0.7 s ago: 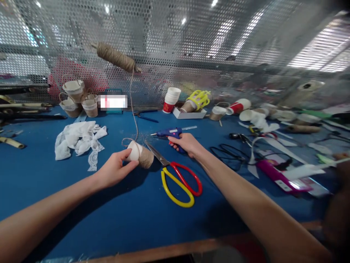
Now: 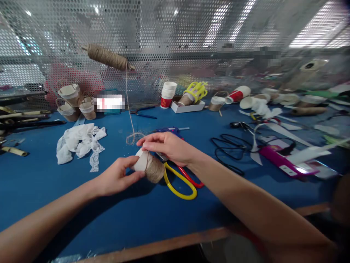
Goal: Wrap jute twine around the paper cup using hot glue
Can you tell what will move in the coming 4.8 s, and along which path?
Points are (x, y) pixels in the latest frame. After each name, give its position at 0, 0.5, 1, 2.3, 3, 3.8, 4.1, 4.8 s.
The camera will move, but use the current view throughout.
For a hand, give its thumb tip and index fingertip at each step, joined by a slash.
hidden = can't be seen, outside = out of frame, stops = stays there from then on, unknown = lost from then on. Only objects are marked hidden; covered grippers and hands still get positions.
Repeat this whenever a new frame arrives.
jute twine strand: (132, 124) (147, 122) (144, 125) (140, 126) (138, 127) (138, 127) (134, 127) (135, 124)
left hand: (145, 172)/(144, 174) (145, 171)/(148, 168) (145, 173)/(150, 168) (149, 178)/(149, 170) (149, 176)/(149, 173) (149, 172)/(148, 173) (148, 171)/(149, 171) (144, 167)/(145, 167)
right hand: (143, 147)/(144, 150) (152, 146)/(156, 150) (151, 150)/(155, 155) (152, 149)/(157, 157) (151, 157)/(152, 161) (148, 162)/(150, 166) (153, 153)/(154, 156) (176, 138)/(176, 139)

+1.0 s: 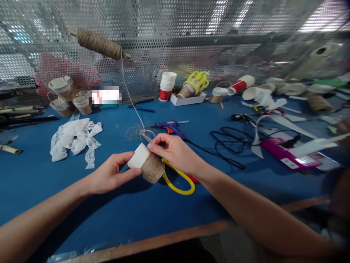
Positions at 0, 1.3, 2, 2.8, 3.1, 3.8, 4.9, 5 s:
twine-wrapped paper cup: (147, 163) (146, 163) (145, 165) (142, 167) (144, 163) (143, 155) (140, 152) (140, 153)
blue hot glue gun: (171, 127) (171, 127) (171, 127) (171, 127) (171, 127) (170, 126) (168, 146) (168, 147)
jute twine strand: (140, 119) (136, 121) (134, 121) (135, 122) (131, 121) (131, 118) stops
left hand: (141, 170)/(147, 164) (145, 174)/(146, 166) (146, 172)/(146, 169) (146, 168)/(145, 169) (144, 167)/(146, 167) (141, 163)/(142, 163) (139, 157)/(142, 157) (140, 157)/(142, 157)
right hand: (147, 146)/(152, 150) (149, 144)/(155, 153) (147, 152)/(149, 157) (144, 158)/(147, 162) (150, 148)/(151, 151) (175, 132)/(175, 133) (167, 155)/(170, 162) (167, 156)/(170, 163)

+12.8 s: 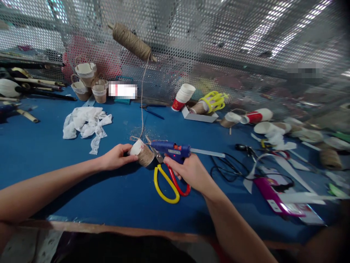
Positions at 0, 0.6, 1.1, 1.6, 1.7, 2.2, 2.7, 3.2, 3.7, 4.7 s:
twine-wrapped paper cup: (142, 153) (142, 152) (143, 156) (144, 160) (144, 159) (144, 160) (145, 162) (146, 163) (149, 161) (148, 160)
blue hot glue gun: (173, 150) (177, 135) (169, 136) (175, 141) stops
jute twine strand: (142, 118) (142, 118) (142, 118) (141, 118) (138, 118) (148, 119) (147, 122) stops
right hand: (166, 157)/(170, 167) (175, 135)/(177, 144) (172, 134)/(173, 141) (134, 141)/(135, 146) (135, 143)/(137, 147) (152, 144)/(154, 145) (151, 146)/(153, 149) (152, 146)/(153, 154) (156, 144)/(155, 150) (156, 146)/(157, 153)

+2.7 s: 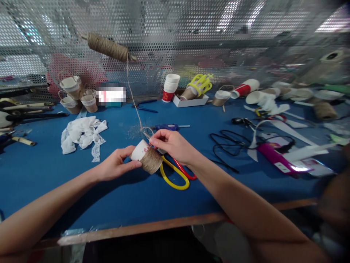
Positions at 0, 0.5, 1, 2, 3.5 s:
left hand: (140, 164)/(144, 161) (141, 167)/(147, 164) (140, 166)/(144, 153) (130, 142)/(127, 149) (148, 168)/(147, 164)
right hand: (149, 140)/(152, 142) (151, 140)/(153, 147) (153, 137)/(154, 143) (154, 139)/(157, 145) (147, 150)/(149, 154)

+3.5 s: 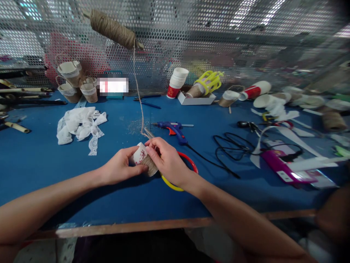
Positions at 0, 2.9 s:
blue hot glue gun: (173, 129) (171, 145)
jute twine strand: (142, 115) (134, 109)
right hand: (148, 147)/(149, 151) (167, 154)/(167, 154)

